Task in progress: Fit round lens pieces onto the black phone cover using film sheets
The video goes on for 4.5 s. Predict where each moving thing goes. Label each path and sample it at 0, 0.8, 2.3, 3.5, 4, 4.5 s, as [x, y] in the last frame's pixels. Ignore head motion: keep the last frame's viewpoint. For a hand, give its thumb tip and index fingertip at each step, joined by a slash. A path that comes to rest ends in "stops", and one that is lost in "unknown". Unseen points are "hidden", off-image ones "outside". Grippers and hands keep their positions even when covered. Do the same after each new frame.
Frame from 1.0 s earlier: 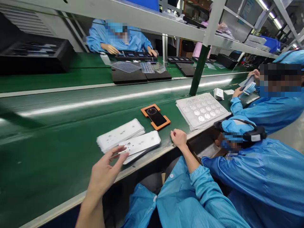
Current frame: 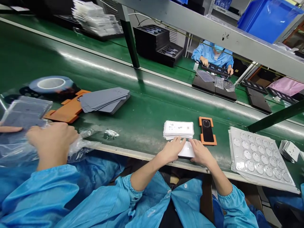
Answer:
small batch of white phone covers: [179, 128] [177, 127] [186, 126] [225, 153] [225, 151] [221, 148]
left hand: [176, 156]/[186, 142] [172, 136]/[172, 119] [184, 136]/[188, 122] [228, 164]/[224, 141] [228, 161]/[225, 140] [226, 159]/[222, 136]
right hand: [193, 158]/[188, 143] [187, 137]/[184, 125] [194, 129]/[196, 131] [226, 160]/[228, 167] [231, 162]/[227, 168] [227, 156]/[224, 161]

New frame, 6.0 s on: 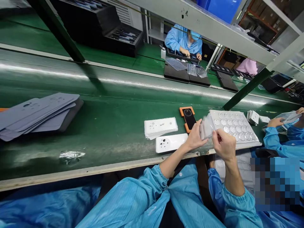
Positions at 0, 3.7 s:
small batch of white phone covers: [203, 130] [194, 130]
right hand: [213, 132]/[214, 139] [209, 124]/[214, 132]

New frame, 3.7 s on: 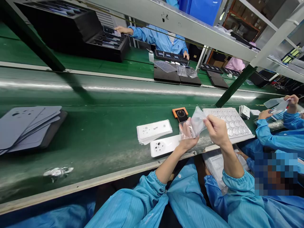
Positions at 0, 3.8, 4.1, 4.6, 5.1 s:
bunch of clear plastic sleeves: [196, 122] [202, 123] [197, 123] [192, 121] [188, 126]
right hand: [201, 122]/[206, 129] [206, 129]/[201, 132] [207, 125]/[202, 127] [206, 141]/[203, 138] [189, 143]/[196, 130]

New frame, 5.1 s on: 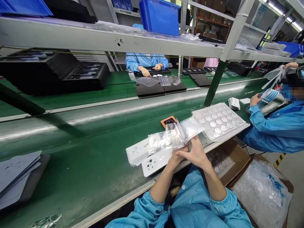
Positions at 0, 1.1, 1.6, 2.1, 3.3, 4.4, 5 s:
bunch of clear plastic sleeves: [176, 135] [182, 126] [220, 101] [196, 134] [194, 142] stops
small bunch of clear plastic sleeves: hidden hidden hidden hidden [186, 129] [186, 125] [203, 124]
right hand: [177, 153]/[183, 137] [185, 122]/[182, 117] [229, 88]/[229, 85] [191, 118]/[193, 120] [187, 140]/[192, 145] [187, 121]/[194, 127] [205, 107]/[211, 111]

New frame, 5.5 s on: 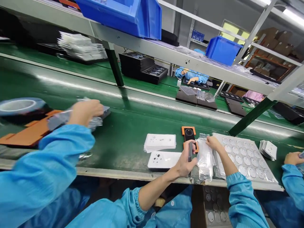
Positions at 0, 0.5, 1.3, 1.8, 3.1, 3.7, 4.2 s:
small batch of white phone covers: [190, 151] [168, 156] [167, 159] stops
bunch of clear plastic sleeves: [206, 165] [206, 165] [206, 165] [204, 156] [203, 157] outside outside
small bunch of clear plastic sleeves: [205, 157] [205, 156] [205, 156] [204, 152] [203, 155] outside outside
left hand: [195, 158]/[195, 143] [182, 171]/[184, 157] [153, 172]/[167, 152] [176, 188]/[185, 164] [203, 179]/[204, 167] outside outside
right hand: [205, 140]/[206, 140] [209, 152]/[211, 145] [176, 171]/[172, 153] [198, 157]/[203, 146] [203, 155]/[205, 154] [193, 227]/[193, 225] outside

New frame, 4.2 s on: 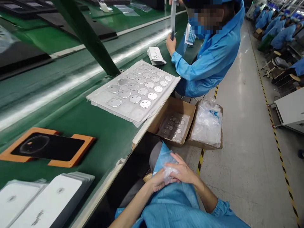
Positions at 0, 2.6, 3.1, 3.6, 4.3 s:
stack of sleeved white phone covers: [17, 201] [17, 201] [17, 201] [17, 201] [12, 213]
right hand: [168, 177]/[165, 167] [87, 128]/[81, 127] [66, 119]/[66, 123] [41, 119]/[52, 124] outside

